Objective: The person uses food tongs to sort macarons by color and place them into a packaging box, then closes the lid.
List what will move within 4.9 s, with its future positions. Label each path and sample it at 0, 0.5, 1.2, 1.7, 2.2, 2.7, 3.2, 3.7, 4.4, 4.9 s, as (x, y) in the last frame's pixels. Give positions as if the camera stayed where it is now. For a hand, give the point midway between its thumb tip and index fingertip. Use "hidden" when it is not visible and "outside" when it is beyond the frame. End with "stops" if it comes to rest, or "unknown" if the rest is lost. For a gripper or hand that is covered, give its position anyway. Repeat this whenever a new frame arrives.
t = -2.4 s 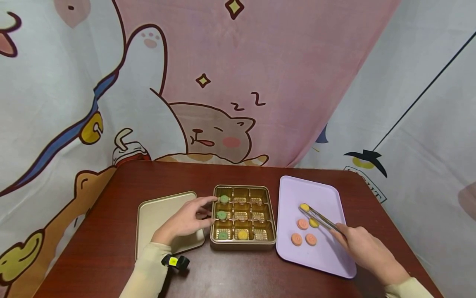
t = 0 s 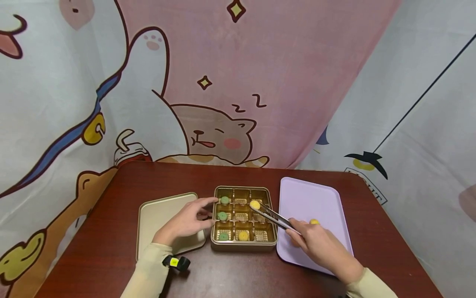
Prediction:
metal food tongs: (273, 216) (263, 220) (263, 219) (269, 220) (282, 219) (303, 222) (323, 227) (330, 231) (333, 238) (332, 238)
yellow macaron: (255, 204) (245, 210) (241, 217) stops
right hand: (295, 233) (286, 232) (285, 230) (290, 232) (301, 234) (318, 234) (341, 243) (351, 250) (351, 257) (350, 257)

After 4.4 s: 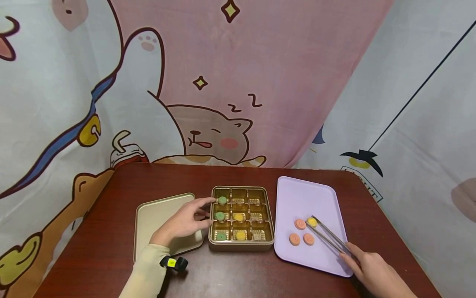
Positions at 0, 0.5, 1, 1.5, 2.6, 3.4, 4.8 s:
metal food tongs: (329, 236) (329, 236) (328, 235) (327, 228) (322, 224) (292, 213) (259, 200)
yellow macaron: (312, 222) (311, 221) (310, 220) (309, 212) (305, 206) (273, 198) (239, 200)
right hand: (348, 254) (346, 254) (345, 253) (346, 247) (339, 240) (307, 229) (278, 212)

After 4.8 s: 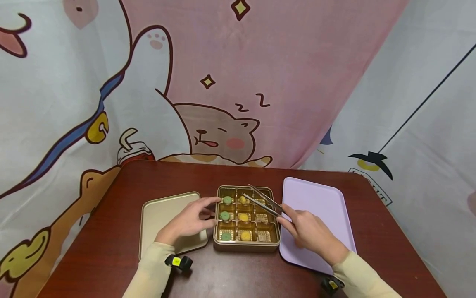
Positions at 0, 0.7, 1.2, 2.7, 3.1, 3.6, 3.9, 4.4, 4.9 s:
metal food tongs: (265, 201) (269, 205) (277, 206) (316, 226) (323, 231) (326, 235) stops
right hand: (284, 214) (287, 217) (295, 221) (334, 242) (341, 247) (345, 253) stops

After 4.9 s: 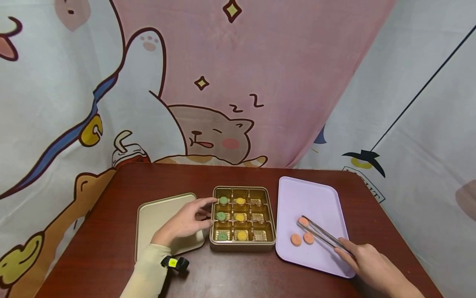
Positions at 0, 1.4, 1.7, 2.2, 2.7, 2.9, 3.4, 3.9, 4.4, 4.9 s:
metal food tongs: (322, 233) (306, 222) (299, 226) (286, 236) (285, 239) (286, 237) (287, 235) (296, 234) (310, 243) (315, 247)
pink macaron: (303, 222) (287, 210) (279, 213) (267, 226) (260, 237) stops
right hand: (341, 250) (327, 238) (320, 241) (309, 248) (309, 251) (309, 250) (310, 247) (320, 249) (333, 258) (338, 264)

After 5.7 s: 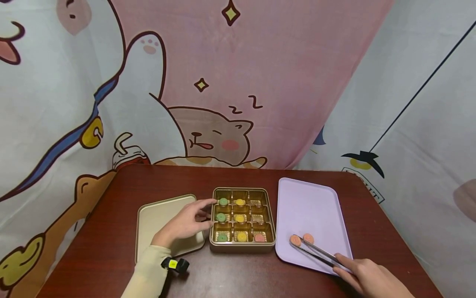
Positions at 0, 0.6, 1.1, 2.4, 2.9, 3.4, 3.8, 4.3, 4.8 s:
metal food tongs: (315, 252) (315, 249) (313, 241) (293, 223) (282, 221) (282, 220) (290, 222) (306, 223) (326, 235)
pink macaron: (295, 240) (295, 236) (294, 229) (273, 211) (263, 210) (259, 219) stops
right hand: (338, 268) (338, 265) (337, 260) (314, 241) (304, 235) (302, 233) (309, 235) (328, 238) (349, 251)

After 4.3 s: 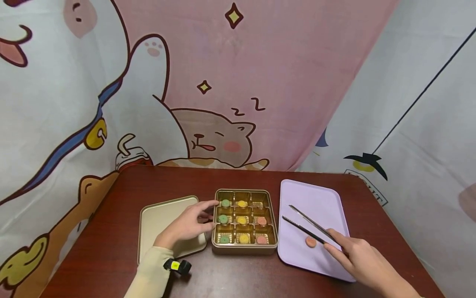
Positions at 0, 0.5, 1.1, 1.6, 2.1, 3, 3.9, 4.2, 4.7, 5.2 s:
metal food tongs: (309, 225) (329, 238) (333, 250) (331, 254) (330, 253) (330, 247) (320, 229) (312, 223) (291, 211) (279, 207)
pink macaron: (311, 242) (311, 242) (311, 242) (311, 241) (311, 239) (310, 232) (300, 214) (292, 209) (273, 199) (260, 196)
right hand: (331, 240) (352, 254) (358, 267) (355, 270) (354, 271) (352, 265) (340, 246) (331, 239) (309, 225) (297, 220)

